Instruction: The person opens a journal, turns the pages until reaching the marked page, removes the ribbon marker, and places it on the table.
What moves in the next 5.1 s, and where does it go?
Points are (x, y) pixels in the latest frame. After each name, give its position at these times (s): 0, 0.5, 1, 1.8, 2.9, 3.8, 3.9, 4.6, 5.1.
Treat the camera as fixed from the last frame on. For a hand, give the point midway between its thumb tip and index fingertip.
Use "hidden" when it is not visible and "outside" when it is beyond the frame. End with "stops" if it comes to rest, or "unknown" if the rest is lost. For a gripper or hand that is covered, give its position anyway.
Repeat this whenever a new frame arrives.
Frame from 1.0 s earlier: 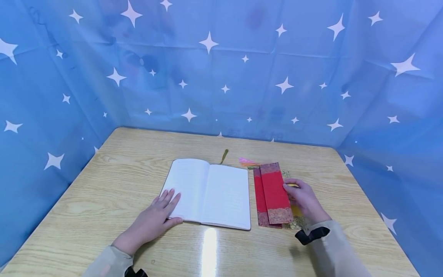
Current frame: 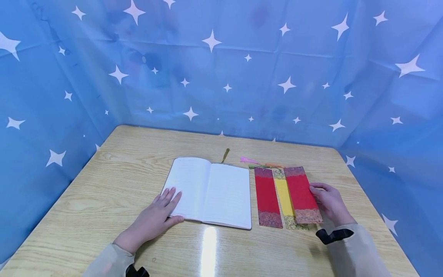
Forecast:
red bookmark with orange tassel: (302, 194) (312, 198) stops
right hand: (315, 187) (327, 190) (329, 193) (302, 189) (251, 207) (247, 204) (248, 203) (244, 195) (236, 192)

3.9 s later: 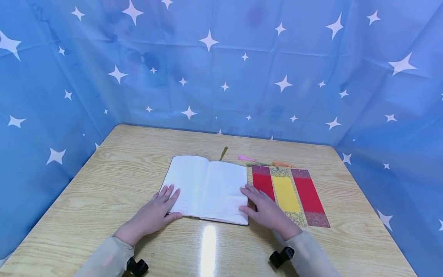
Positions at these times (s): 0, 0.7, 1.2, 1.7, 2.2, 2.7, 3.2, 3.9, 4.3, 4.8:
right hand: (245, 200) (241, 191) (233, 188) (220, 188) (206, 201) (203, 215) (203, 218) (209, 215) (217, 211) (231, 210)

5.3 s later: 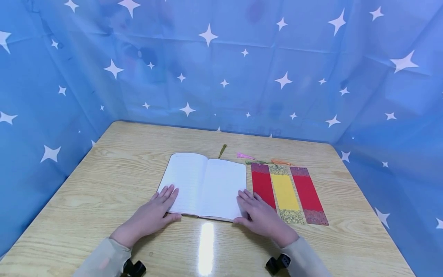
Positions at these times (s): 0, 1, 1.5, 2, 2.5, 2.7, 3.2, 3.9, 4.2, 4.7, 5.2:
right hand: (240, 210) (243, 212) (240, 204) (244, 195) (239, 189) (238, 186) (228, 185) (212, 195) (205, 197) (195, 205) (189, 205)

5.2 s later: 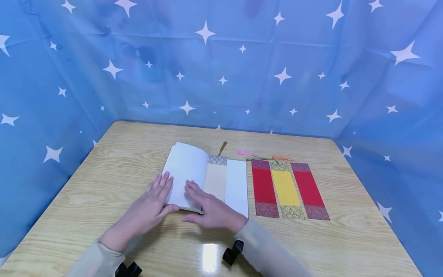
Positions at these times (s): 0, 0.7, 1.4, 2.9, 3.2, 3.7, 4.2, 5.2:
cream bookmark with olive tassel: (216, 183) (216, 183) (216, 183) (215, 185) (215, 184) (216, 185) (217, 185) (232, 185)
right hand: (189, 202) (189, 204) (196, 203) (230, 182) (228, 185) (225, 186) (225, 185) (244, 186)

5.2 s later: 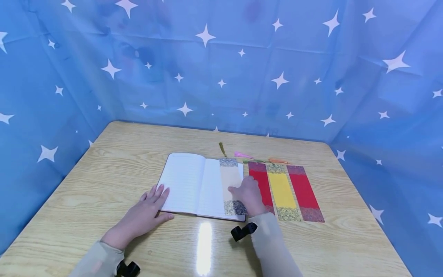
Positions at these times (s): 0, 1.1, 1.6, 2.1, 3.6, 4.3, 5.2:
cream bookmark with olive tassel: (232, 186) (247, 180) (267, 176) (289, 178) (327, 194) stops
right hand: (242, 188) (258, 180) (278, 176) (300, 179) (340, 194) (341, 199) (340, 189)

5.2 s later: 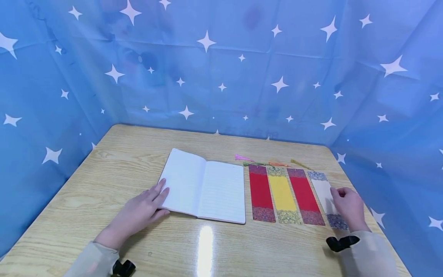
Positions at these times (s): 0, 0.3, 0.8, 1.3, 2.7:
gray-covered journal: (202, 189) (202, 188) (209, 186) (219, 188) (224, 191)
left hand: (174, 201) (176, 196) (188, 186) (205, 193) (216, 214)
right hand: (341, 191) (334, 188) (321, 183) (297, 180) (245, 201)

